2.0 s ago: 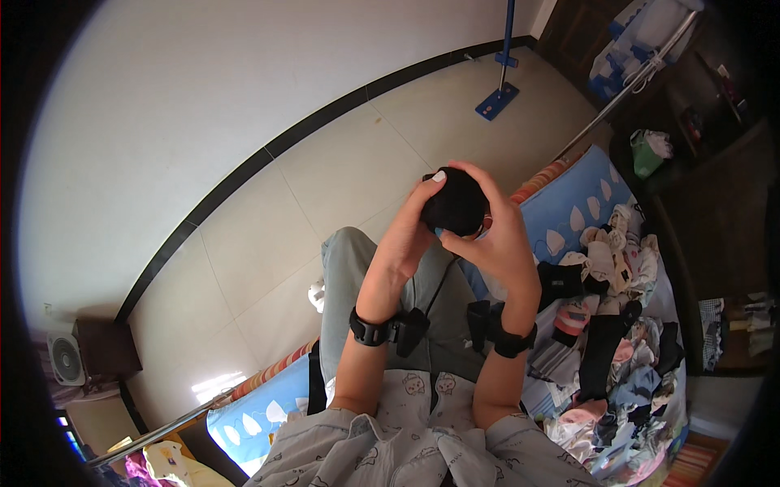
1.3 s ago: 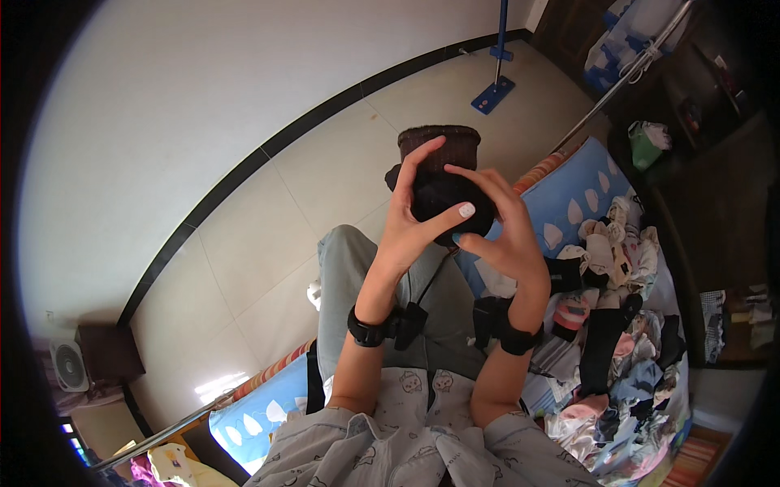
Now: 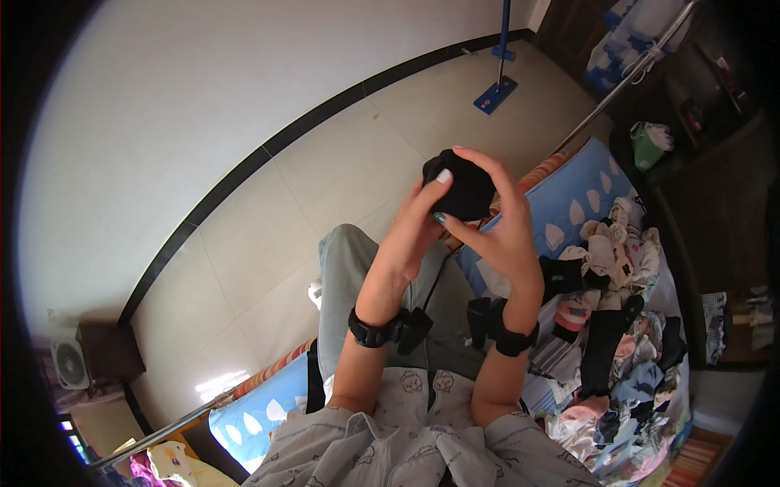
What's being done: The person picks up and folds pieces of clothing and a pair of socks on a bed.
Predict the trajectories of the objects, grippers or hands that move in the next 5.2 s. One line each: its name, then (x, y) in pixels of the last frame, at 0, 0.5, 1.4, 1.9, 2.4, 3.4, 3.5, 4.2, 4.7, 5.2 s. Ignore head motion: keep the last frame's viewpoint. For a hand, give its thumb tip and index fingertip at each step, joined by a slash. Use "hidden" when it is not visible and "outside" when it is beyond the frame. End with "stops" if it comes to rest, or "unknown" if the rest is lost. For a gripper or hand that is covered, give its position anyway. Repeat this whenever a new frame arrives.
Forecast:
black sock pair with brown dotted cuff: (459, 186) (444, 197) (470, 194) (463, 198) (464, 194) (475, 204) (475, 201) (423, 175) (420, 176) (433, 190)
left hand: (445, 176)/(454, 172) (404, 165)/(441, 171) (497, 237)/(472, 162) (480, 239)/(472, 166) (479, 231)/(430, 130) (488, 252)/(454, 151) (488, 253)/(457, 151) (418, 189)/(419, 159) (370, 171)/(423, 152) (381, 182)/(436, 163)
right hand: (449, 219)/(461, 154) (444, 226)/(444, 170) (482, 204)/(487, 163) (500, 187)/(497, 163) (468, 228)/(475, 165) (471, 233)/(480, 189) (468, 228)/(484, 179) (520, 175)/(512, 165) (522, 174)/(527, 155) (523, 174)/(522, 159)

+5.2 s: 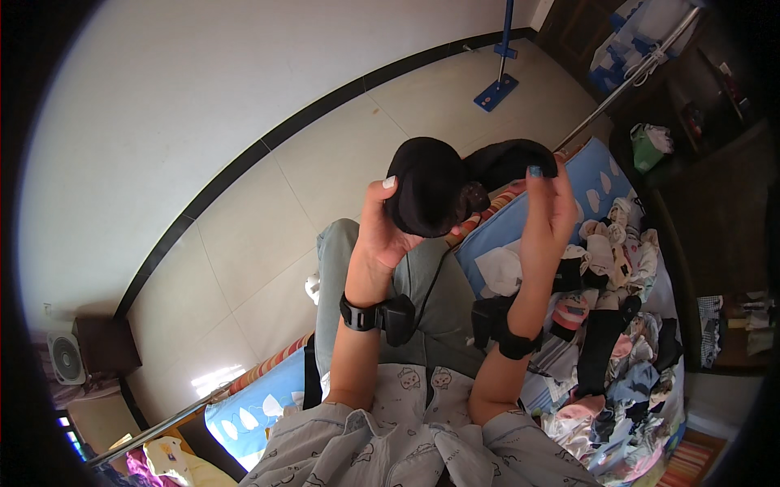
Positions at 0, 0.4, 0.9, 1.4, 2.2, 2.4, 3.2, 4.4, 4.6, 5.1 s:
black sock pair with brown dotted cuff: (436, 185) (433, 176) (441, 180) (429, 172) (438, 174) (439, 178) (439, 170) (453, 184) (465, 182) (453, 172)
left hand: (384, 175)/(439, 158) (378, 156)/(438, 153) (394, 169)/(435, 150) (369, 157)/(428, 141) (383, 162)/(439, 152) (380, 162)/(440, 152) (397, 153)/(448, 145) (411, 166)/(430, 157) (411, 170)/(411, 149) (418, 173)/(410, 141)
right hand: (527, 170)/(526, 156) (546, 173)/(536, 160) (542, 165)/(543, 152) (542, 167)/(562, 156) (496, 171)/(482, 154) (502, 167)/(483, 150) (479, 178)/(490, 168) (497, 183)/(490, 171) (508, 190)/(498, 175) (458, 202)/(489, 147)

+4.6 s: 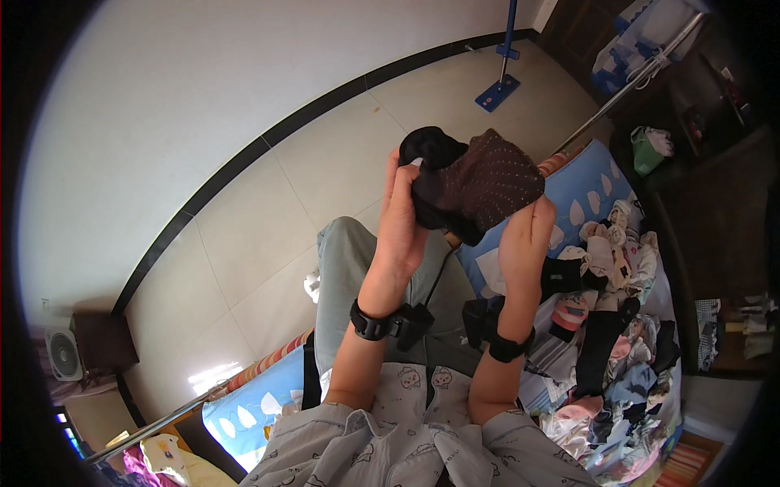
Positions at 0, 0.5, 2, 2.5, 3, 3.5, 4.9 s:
black sock pair with brown dotted cuff: (468, 181) (457, 172) (492, 239) (484, 217) (486, 195) (475, 187) (478, 177)
left hand: (415, 169)/(414, 147) (422, 172)/(414, 139) (470, 244)/(486, 192) (472, 197)/(461, 197) (459, 210)/(458, 184) (454, 197)/(441, 173) (451, 206)/(450, 160)
right hand: (511, 191)/(501, 175) (462, 201)/(493, 147) (518, 299)/(507, 185) (513, 249)/(500, 169) (517, 207)/(516, 152) (501, 192)/(505, 144) (483, 182)/(511, 136)

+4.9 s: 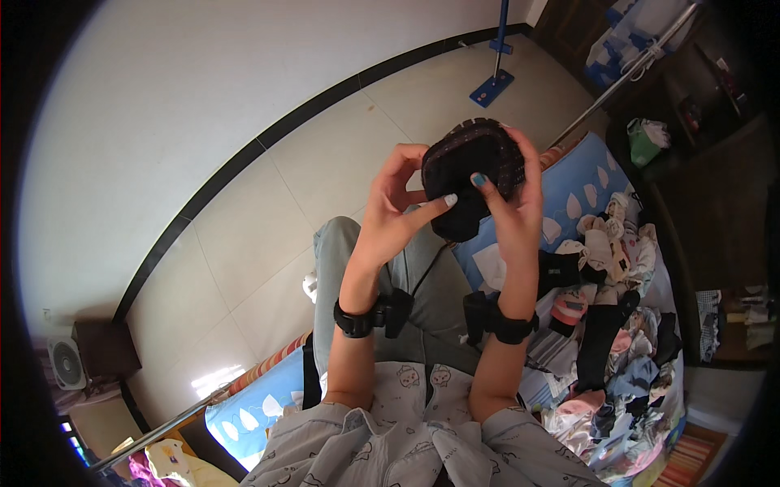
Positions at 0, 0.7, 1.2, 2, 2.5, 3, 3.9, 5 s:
black sock pair with brown dotted cuff: (470, 173) (431, 169) (457, 159) (454, 158) (472, 148) (445, 148) (666, 316) (644, 302)
dark gray garment: hidden hidden hidden hidden hidden hidden (679, 346) (665, 337)
left hand: (444, 203)/(441, 157) (408, 180)/(393, 156) (432, 191)/(425, 147) (459, 188)/(434, 162) (463, 182)/(436, 152) (429, 180)/(411, 143) (500, 218)/(512, 205) (517, 215)/(524, 217)
right hand: (475, 178)/(503, 130) (428, 220)/(457, 130) (457, 191)/(486, 131) (464, 190)/(474, 130) (477, 180)/(491, 174) (477, 176)/(496, 135) (664, 316)/(670, 324) (641, 343)/(656, 351)

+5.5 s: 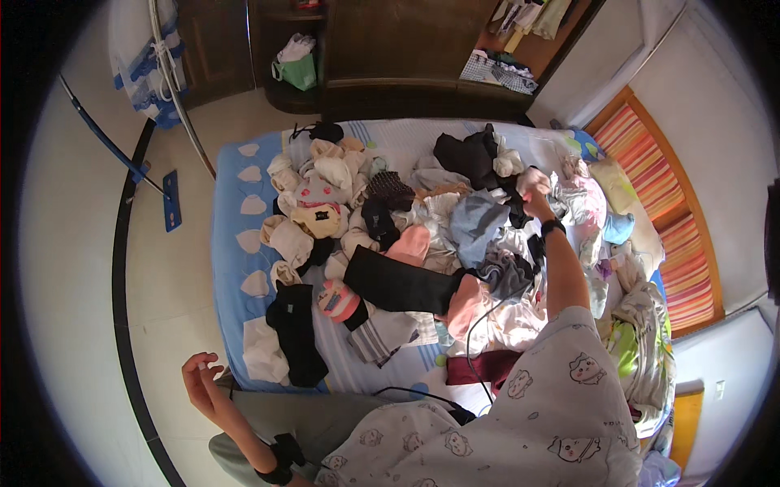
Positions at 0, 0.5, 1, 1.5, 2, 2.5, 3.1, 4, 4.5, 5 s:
small black sock: hidden (519, 186) (415, 246) (425, 248) (425, 248) hidden hidden hidden hidden hidden
bunch of black and white socks: hidden hidden (518, 193) (515, 191) (524, 194) (457, 178) (366, 262) stops
cream ankle socks: hidden hidden hidden hidden hidden hidden (506, 212) (507, 234) (449, 286) (379, 340)
left hand: (200, 366)/(207, 358) (205, 367)/(212, 361) (202, 373)/(208, 366) (239, 356)/(246, 351) (235, 351)/(244, 348) (219, 362)/(228, 357) (216, 367)/(224, 359) (221, 361)/(229, 351) (217, 368)/(225, 360) (200, 392)/(208, 377)
right hand: (524, 206)/(523, 194) (532, 191)/(533, 186) (544, 180)/(540, 170) (512, 221)/(509, 187) (545, 208)/(541, 200) (508, 178)/(496, 135) (507, 197)/(516, 177) (513, 235)/(500, 225) (463, 301)/(445, 289) (442, 318)/(426, 303)

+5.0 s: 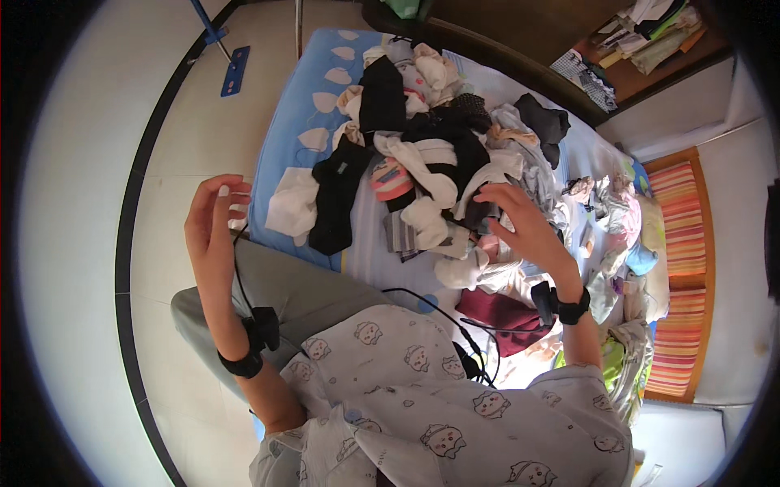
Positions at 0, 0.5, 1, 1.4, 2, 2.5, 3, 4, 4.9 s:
cream ankle socks: (424, 223) (385, 270) stops
small white sock: (461, 269) (453, 288) (453, 288) (453, 288) (453, 288) (453, 288) (453, 288) hidden hidden
long white ribbed sock: (490, 174) (490, 174) (537, 144) (505, 103) (305, 173) (307, 174) (266, 194) (112, 323) (136, 274)
long white ribbed sock: hidden hidden hidden hidden hidden (526, 146) (581, 53) (112, 190) (158, 203)
left hand: (223, 190)/(240, 180) (203, 199)/(221, 187) (223, 190)/(242, 183) (259, 190)/(274, 176) (309, 185)/(289, 153) (267, 170)/(261, 139) (222, 186)/(204, 172) (86, 365)/(55, 337) (114, 298)/(89, 258)
right hand: (493, 224)/(485, 202) (505, 188)/(491, 159) (569, 129)/(561, 126) (559, 83)/(542, 52) (480, 120)/(470, 102) (535, 139)/(531, 138) (646, 52)/(628, 42) (131, 107)/(135, 96) (155, 190)/(142, 146)

